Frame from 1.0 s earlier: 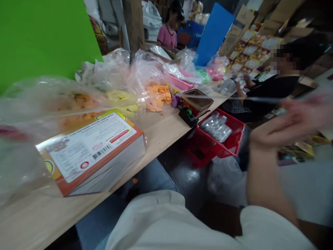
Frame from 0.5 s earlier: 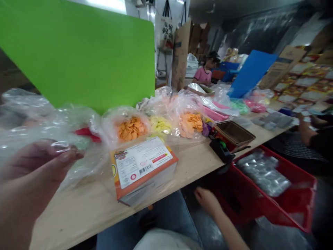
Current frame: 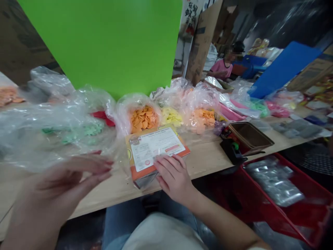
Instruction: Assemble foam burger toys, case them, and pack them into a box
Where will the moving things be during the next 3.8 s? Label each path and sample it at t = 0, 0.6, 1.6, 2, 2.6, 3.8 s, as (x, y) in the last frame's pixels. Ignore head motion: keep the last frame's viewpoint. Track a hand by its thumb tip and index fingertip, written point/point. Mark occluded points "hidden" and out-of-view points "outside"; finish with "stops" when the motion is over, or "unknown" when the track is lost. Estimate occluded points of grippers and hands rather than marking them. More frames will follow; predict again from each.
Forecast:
orange and white labeled carton: (156, 154) (156, 154) (156, 154) (156, 154) hidden (146, 146)
clear plastic wrapping film: (138, 161) (145, 172) (156, 168) (154, 160) (144, 150) (149, 148)
left hand: (105, 170)/(99, 171) (125, 205)/(127, 209) (113, 200)/(103, 195) (113, 190)/(108, 186) (112, 187)/(109, 178) (116, 161)/(116, 162)
right hand: (160, 177)/(154, 164) (179, 180)/(175, 169) (211, 159)/(211, 160) (201, 152)/(201, 154) unknown

